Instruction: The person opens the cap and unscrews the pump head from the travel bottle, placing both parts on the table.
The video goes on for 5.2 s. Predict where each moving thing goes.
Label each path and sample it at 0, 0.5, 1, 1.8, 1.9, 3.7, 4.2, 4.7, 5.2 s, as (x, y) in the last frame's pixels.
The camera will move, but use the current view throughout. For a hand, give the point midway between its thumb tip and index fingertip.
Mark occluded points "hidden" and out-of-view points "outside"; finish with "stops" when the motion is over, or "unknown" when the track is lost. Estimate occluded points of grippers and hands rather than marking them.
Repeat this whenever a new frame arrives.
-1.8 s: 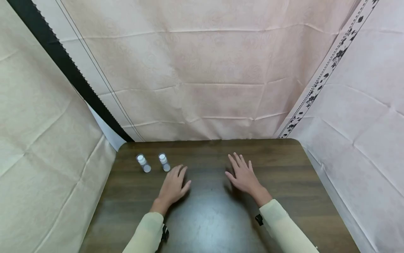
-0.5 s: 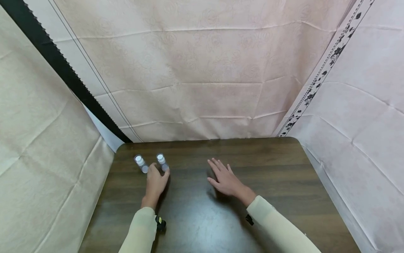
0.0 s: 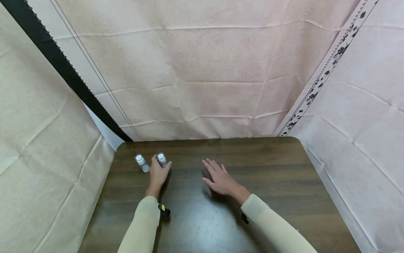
clear travel bottle: (164, 164) (164, 164) (169, 165) (193, 170) (194, 170) (197, 170) (202, 164) (198, 165) (197, 167)
clear plastic cap: (161, 157) (161, 157) (171, 157) (203, 167) (204, 167) (240, 161) (231, 156) (228, 158) (222, 163)
white pump head: (162, 158) (162, 158) (170, 159) (201, 168) (202, 168) (205, 167) (210, 162) (206, 162) (204, 163)
left hand: (162, 158) (164, 162) (171, 163) (194, 169) (196, 169) (198, 167) (202, 164) (199, 164) (199, 166)
right hand: (201, 169) (193, 171) (195, 166) (206, 163) (207, 163) (234, 161) (228, 156) (223, 156) (218, 162)

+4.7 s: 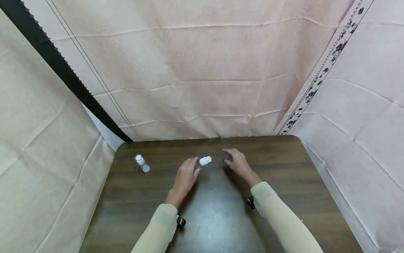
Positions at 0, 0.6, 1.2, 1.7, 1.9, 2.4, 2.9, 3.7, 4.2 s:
clear travel bottle: (198, 164) (196, 166) (199, 168) (202, 169) (204, 169) (210, 174) (214, 174) stops
clear plastic cap: (228, 157) (222, 162) stops
white pump head: (205, 161) (204, 162) (207, 164) (210, 165) (212, 165) (219, 170) (223, 173) (224, 175) (224, 176)
left hand: (199, 163) (198, 165) (201, 168) (204, 168) (205, 169) (210, 172) (214, 173) stops
right hand: (223, 155) (218, 161) (218, 161) (223, 161) (223, 164) (219, 168) (219, 172) (220, 174) (220, 177)

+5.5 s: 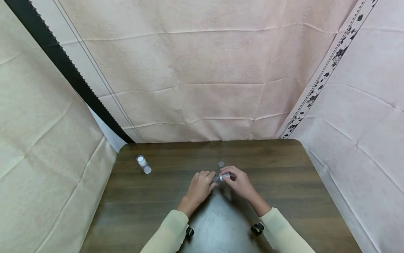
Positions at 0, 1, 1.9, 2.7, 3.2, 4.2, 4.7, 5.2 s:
white pump head: (225, 176) (224, 175) (225, 174) (226, 173) (230, 168) (240, 160) (236, 164) (237, 167)
right hand: (220, 175) (221, 176) (222, 174) (223, 172) (227, 167) (238, 159) (235, 163) (235, 165)

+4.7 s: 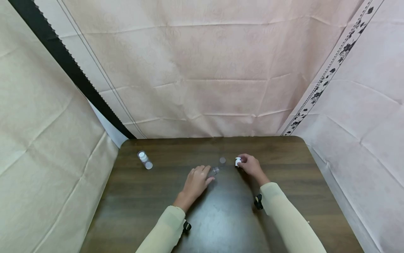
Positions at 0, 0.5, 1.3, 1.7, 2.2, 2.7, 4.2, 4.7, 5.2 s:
clear travel bottle: (213, 172) (212, 171) (210, 167) (208, 163) (204, 158) stops
left hand: (211, 173) (210, 172) (209, 167) (207, 163) (205, 157) (205, 157) (197, 158) (182, 162) (161, 168)
right hand: (237, 160) (237, 162) (238, 160) (240, 159) (245, 157) (245, 161) (228, 164) (218, 167) (209, 169)

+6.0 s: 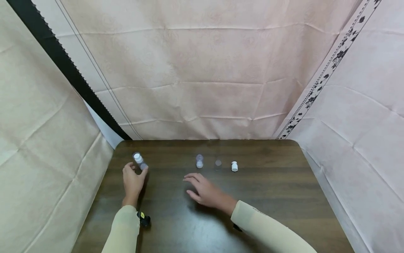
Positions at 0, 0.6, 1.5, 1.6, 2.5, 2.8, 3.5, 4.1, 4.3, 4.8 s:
clear travel bottle: (143, 165) (142, 164) (142, 166) (143, 166) (170, 169) (180, 168) (207, 172) (213, 174) stops
clear plastic cap: (137, 157) (137, 156) (141, 157) (144, 155) (179, 160) (192, 162) (218, 171) (222, 173) stops
white pump head: (138, 158) (138, 158) (141, 158) (144, 157) (177, 161) (189, 163) (215, 172) (220, 173) stops
left hand: (138, 165) (140, 162) (143, 163) (145, 162) (172, 166) (182, 166) (204, 171) (210, 173) stops
right hand: (184, 185) (174, 185) (175, 173) (177, 171) (194, 161) (199, 161) (213, 168) (218, 171) stops

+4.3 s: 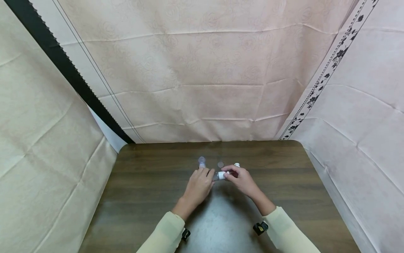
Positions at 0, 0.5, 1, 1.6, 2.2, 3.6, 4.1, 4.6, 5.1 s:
clear travel bottle: (215, 176) (215, 178) (205, 175) (203, 171) (200, 169) (211, 181) (215, 181) stops
clear plastic cap: (225, 175) (225, 176) (234, 168) (233, 167) (222, 181) hidden hidden hidden hidden
white pump head: (222, 175) (223, 177) (213, 173) (213, 169) (208, 165) (220, 178) (224, 179) stops
left hand: (213, 176) (214, 177) (205, 174) (203, 170) (200, 169) (210, 179) (214, 181) (216, 182) (216, 184)
right hand: (221, 173) (222, 175) (230, 167) (229, 166) (217, 179) (220, 174) (220, 177) (221, 178) (221, 182)

